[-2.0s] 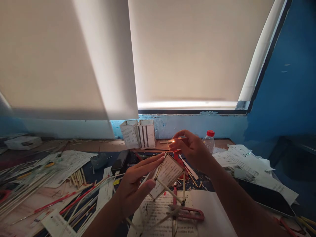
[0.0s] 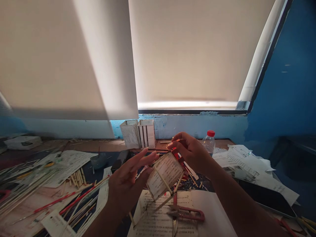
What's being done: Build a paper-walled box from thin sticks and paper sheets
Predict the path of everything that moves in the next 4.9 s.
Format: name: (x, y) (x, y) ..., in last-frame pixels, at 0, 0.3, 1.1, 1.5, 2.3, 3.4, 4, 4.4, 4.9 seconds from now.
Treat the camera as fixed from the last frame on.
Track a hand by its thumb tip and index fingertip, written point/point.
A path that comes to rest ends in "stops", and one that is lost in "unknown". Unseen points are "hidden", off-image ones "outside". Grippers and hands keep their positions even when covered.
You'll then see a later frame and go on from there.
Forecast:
stick box frame with partial paper walls: (159, 186) (159, 187) (156, 192) (157, 194) (157, 198) (155, 196) (156, 196) (152, 193) (151, 193)
left hand: (151, 167)/(147, 150) (149, 164)/(149, 152) (147, 162)/(150, 155) (150, 163)/(151, 155) (153, 163)/(153, 152) (157, 164)/(158, 155) (156, 165)/(158, 156) (138, 158)/(142, 151) (141, 152)/(141, 152)

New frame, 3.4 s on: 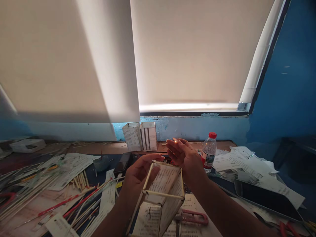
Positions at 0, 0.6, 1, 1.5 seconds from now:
left hand: (160, 166)/(160, 157) (160, 167)/(161, 158) (142, 160)/(145, 153) (144, 154)/(144, 154)
right hand: (176, 140)/(178, 142) (176, 140)/(178, 142) (176, 140)/(176, 142) (172, 143)/(171, 145)

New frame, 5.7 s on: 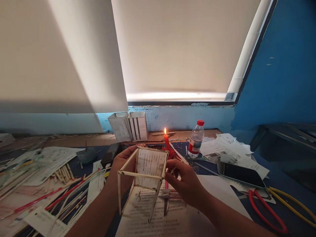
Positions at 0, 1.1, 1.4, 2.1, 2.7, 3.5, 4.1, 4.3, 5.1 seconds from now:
stick box frame with partial paper walls: (144, 180) (155, 176) (156, 176) (154, 178) (154, 178) (154, 177) (153, 180) (153, 180) (154, 177)
left hand: (144, 147)/(142, 147) (137, 144)/(136, 142) (140, 147)/(138, 146) (147, 160)/(149, 153) (148, 162)/(147, 161) (137, 150)/(132, 146) (145, 156)/(139, 147) (142, 156)/(142, 149) (145, 160)/(150, 155)
right hand: (163, 175)/(160, 169) (160, 204)/(166, 158) (160, 203)/(166, 158) (160, 206)/(167, 159) (159, 208)/(165, 161) (160, 208)/(166, 161) (159, 211)/(164, 163) (159, 213)/(163, 163) (160, 208)/(164, 160)

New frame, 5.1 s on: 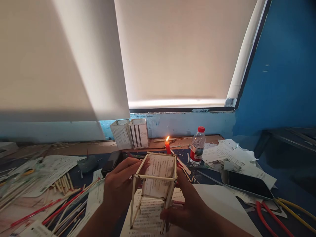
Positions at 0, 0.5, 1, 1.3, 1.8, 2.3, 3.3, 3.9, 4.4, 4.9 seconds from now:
right hand: (162, 222)/(166, 169) (162, 223)/(166, 169) (162, 222)/(166, 169) (161, 225)/(166, 170) (162, 222)/(166, 169) (162, 225)/(166, 170) (158, 231)/(163, 173) (159, 232)/(162, 174) (158, 234)/(162, 172) (160, 235)/(163, 174)

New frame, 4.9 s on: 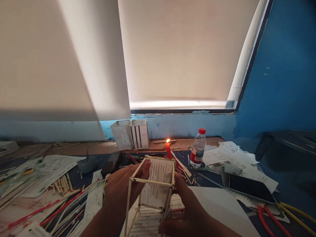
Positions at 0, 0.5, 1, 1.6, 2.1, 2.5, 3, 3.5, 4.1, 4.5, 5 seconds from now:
right hand: outside/(164, 175) (161, 235)/(165, 173) (161, 234)/(166, 174) (163, 221)/(168, 171) (164, 228)/(170, 172) (162, 230)/(169, 173) (165, 222)/(170, 171) (169, 216)/(166, 174) (171, 215)/(166, 176) stops

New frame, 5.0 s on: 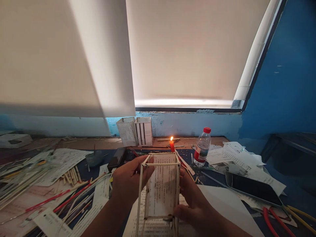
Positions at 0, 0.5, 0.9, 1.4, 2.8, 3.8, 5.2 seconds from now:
stick box frame with partial paper walls: (160, 191) (161, 191) (162, 189) (160, 190) (175, 183) (163, 190) (183, 183)
left hand: (152, 164)/(151, 158) (150, 163)/(151, 158) (148, 164)/(147, 157) (152, 164)/(148, 173) (139, 150)/(142, 153) (156, 165)/(156, 160) (154, 158)/(157, 154)
right hand: (176, 212)/(169, 173) (177, 211)/(169, 174) (178, 207)/(170, 173) (175, 206)/(172, 171) (189, 172)/(182, 159) (181, 200)/(173, 170) (197, 164)/(178, 164)

